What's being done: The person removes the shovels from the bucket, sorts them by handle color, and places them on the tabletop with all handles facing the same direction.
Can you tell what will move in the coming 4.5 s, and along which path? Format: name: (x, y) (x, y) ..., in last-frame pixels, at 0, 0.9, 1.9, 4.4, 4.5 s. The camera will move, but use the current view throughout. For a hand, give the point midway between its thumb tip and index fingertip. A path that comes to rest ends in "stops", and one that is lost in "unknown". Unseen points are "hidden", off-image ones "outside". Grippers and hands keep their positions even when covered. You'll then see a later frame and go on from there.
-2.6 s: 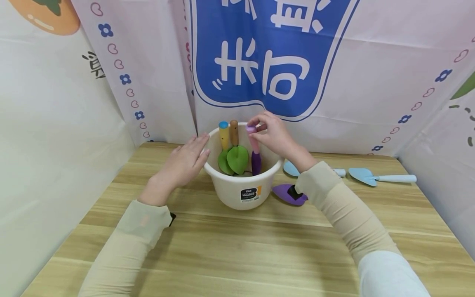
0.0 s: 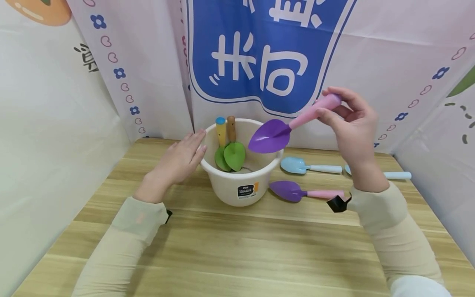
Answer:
purple shovel with pink handle: (286, 129) (352, 130) (397, 159) (395, 203) (395, 203)
right hand: (314, 99) (392, 112) (433, 149) (420, 200) (420, 199)

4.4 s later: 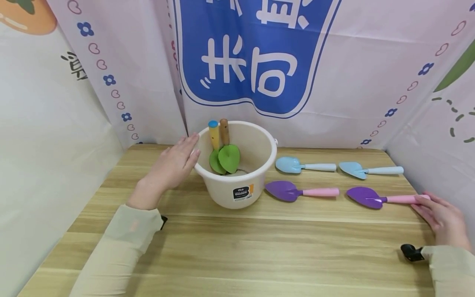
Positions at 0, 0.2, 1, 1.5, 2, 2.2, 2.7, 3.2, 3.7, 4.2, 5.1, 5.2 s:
right hand: (412, 193) (411, 193) (422, 196) (419, 185) (406, 159) (397, 148) (369, 130) (322, 129) (272, 129) (245, 126) (218, 128) (217, 129)

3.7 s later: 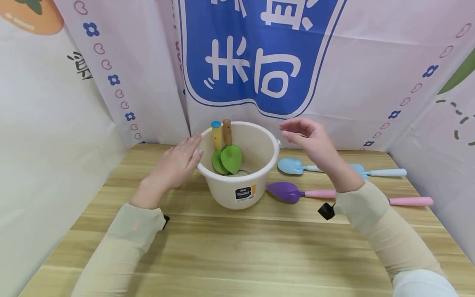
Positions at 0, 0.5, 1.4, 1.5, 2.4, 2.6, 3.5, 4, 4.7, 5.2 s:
green shovel with wooden handle: (229, 148) (229, 148) (229, 148) (229, 148) (235, 149) (236, 149) (241, 148) (244, 143) (249, 140) (258, 140)
right hand: (275, 130) (248, 127) (221, 129) (220, 129) (224, 129) (225, 129) (232, 130) (240, 125) (261, 121) (278, 121)

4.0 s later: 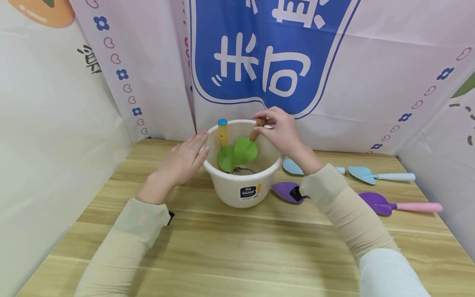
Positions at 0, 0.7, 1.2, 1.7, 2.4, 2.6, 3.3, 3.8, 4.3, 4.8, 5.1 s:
green shovel with wooden handle: (251, 142) (257, 139) (266, 139) (283, 137) (317, 149) (324, 153) (325, 187) (325, 208) (319, 222) (319, 228) (319, 228)
right hand: (248, 124) (269, 120) (286, 120) (309, 124) (347, 140) (354, 146) unknown

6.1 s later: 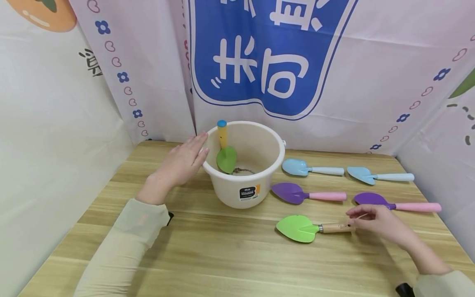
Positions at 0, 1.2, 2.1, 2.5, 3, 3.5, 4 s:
right hand: (342, 218) (308, 159) (251, 126) (228, 133) (213, 134) (216, 132) (218, 134)

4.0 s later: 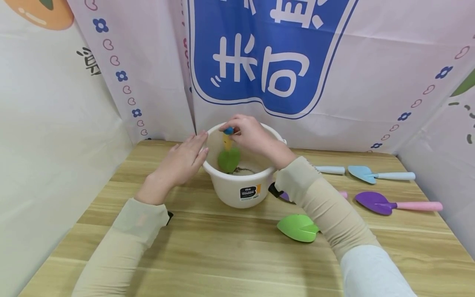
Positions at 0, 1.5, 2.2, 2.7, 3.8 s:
green shovel with yellow handle: (229, 149) (241, 137) (248, 136) (261, 132) (326, 134)
right hand: (218, 133) (241, 116) (262, 113) (285, 109) (377, 118)

